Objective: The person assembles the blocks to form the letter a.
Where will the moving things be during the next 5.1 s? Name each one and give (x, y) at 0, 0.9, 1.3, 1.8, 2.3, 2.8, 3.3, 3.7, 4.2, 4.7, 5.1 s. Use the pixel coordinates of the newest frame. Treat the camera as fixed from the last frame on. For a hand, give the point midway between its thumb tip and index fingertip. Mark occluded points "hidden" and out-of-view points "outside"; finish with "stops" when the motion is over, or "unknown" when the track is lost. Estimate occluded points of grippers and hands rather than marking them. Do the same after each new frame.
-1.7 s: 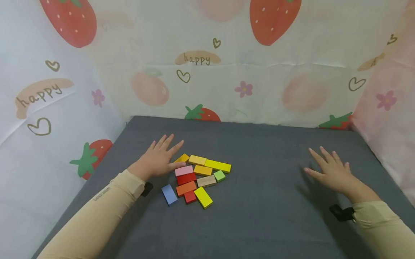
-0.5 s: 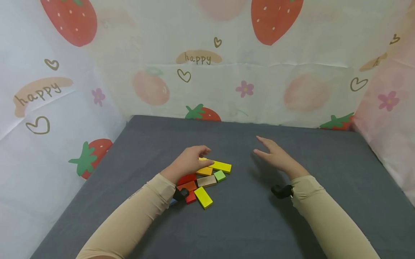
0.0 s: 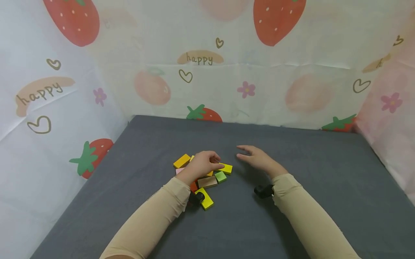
long yellow block: (224, 168) (224, 168) (223, 166) (224, 167) (225, 169) (226, 166) (239, 164) (250, 160) (264, 164) (271, 169) (275, 173)
small green block: (220, 176) (220, 176) (222, 176) (222, 178) (221, 177) (222, 173) (227, 169) (238, 172) (254, 185) (269, 194) (276, 199)
left hand: (219, 162) (217, 173) (217, 175) (218, 175) (218, 175) (218, 172) (225, 165) (235, 167) (249, 180) (261, 188) (267, 195)
right hand: (233, 150) (222, 164) (222, 167) (223, 167) (221, 167) (227, 167) (237, 165) (247, 160) (258, 165) (265, 170) (269, 175)

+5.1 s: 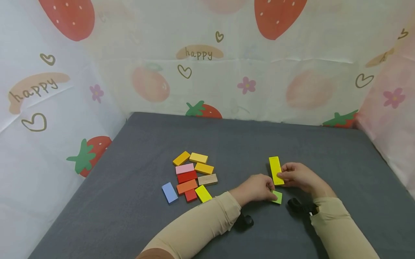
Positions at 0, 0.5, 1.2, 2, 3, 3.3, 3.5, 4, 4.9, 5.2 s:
long yellow block: (276, 170) (276, 176) (275, 181) stops
left hand: (268, 192) (268, 195) (268, 196) (268, 194) (267, 193) (267, 193) (267, 193) (261, 186) (208, 163) (206, 164)
right hand: (270, 172) (271, 177) (271, 183) (271, 186) (271, 183) stops

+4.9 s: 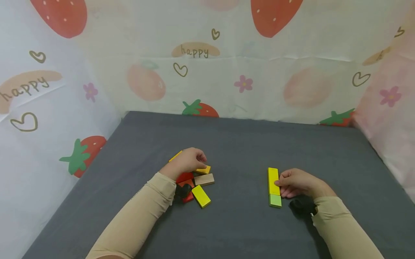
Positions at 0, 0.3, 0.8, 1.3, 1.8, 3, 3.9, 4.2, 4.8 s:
orange-yellow block: (204, 170) (204, 170) (204, 169) (203, 170) (203, 171) (219, 162) (254, 169) (256, 170) (260, 169)
left hand: (205, 163) (202, 164) (202, 167) (201, 168) (199, 169) (216, 160) (250, 165) (252, 165) (255, 164)

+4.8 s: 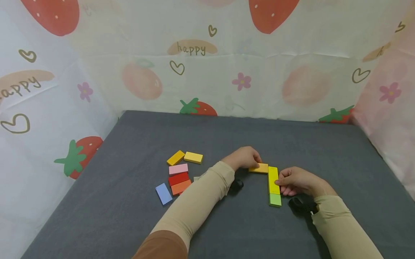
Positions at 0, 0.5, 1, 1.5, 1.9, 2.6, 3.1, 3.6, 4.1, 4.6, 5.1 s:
left hand: (254, 163) (254, 166) (253, 166) (253, 167) (253, 168) (253, 167) (253, 165) (239, 151) (221, 148) (202, 148) (194, 151)

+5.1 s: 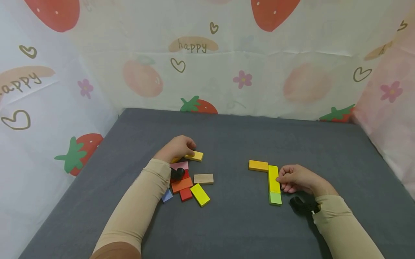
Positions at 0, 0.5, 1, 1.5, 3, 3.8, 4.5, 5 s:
pale yellow block: (195, 155) (197, 156) (197, 155) (198, 154) (237, 163) (240, 164) stops
left hand: (194, 149) (195, 155) (195, 155) (197, 153) (234, 159) (236, 158) stops

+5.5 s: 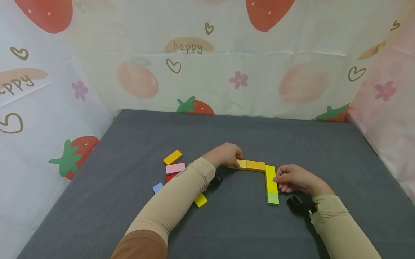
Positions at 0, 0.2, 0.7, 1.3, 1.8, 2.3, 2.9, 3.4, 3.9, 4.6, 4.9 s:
plain wooden block: (202, 180) (202, 180) (202, 180) (202, 180) (202, 180) (202, 180) (204, 180) (204, 181) (204, 181) (204, 181) (211, 180)
left hand: (236, 162) (236, 162) (235, 161) (222, 154) (211, 160) (207, 172) (203, 177) (204, 177) (204, 177) (205, 177) (213, 174)

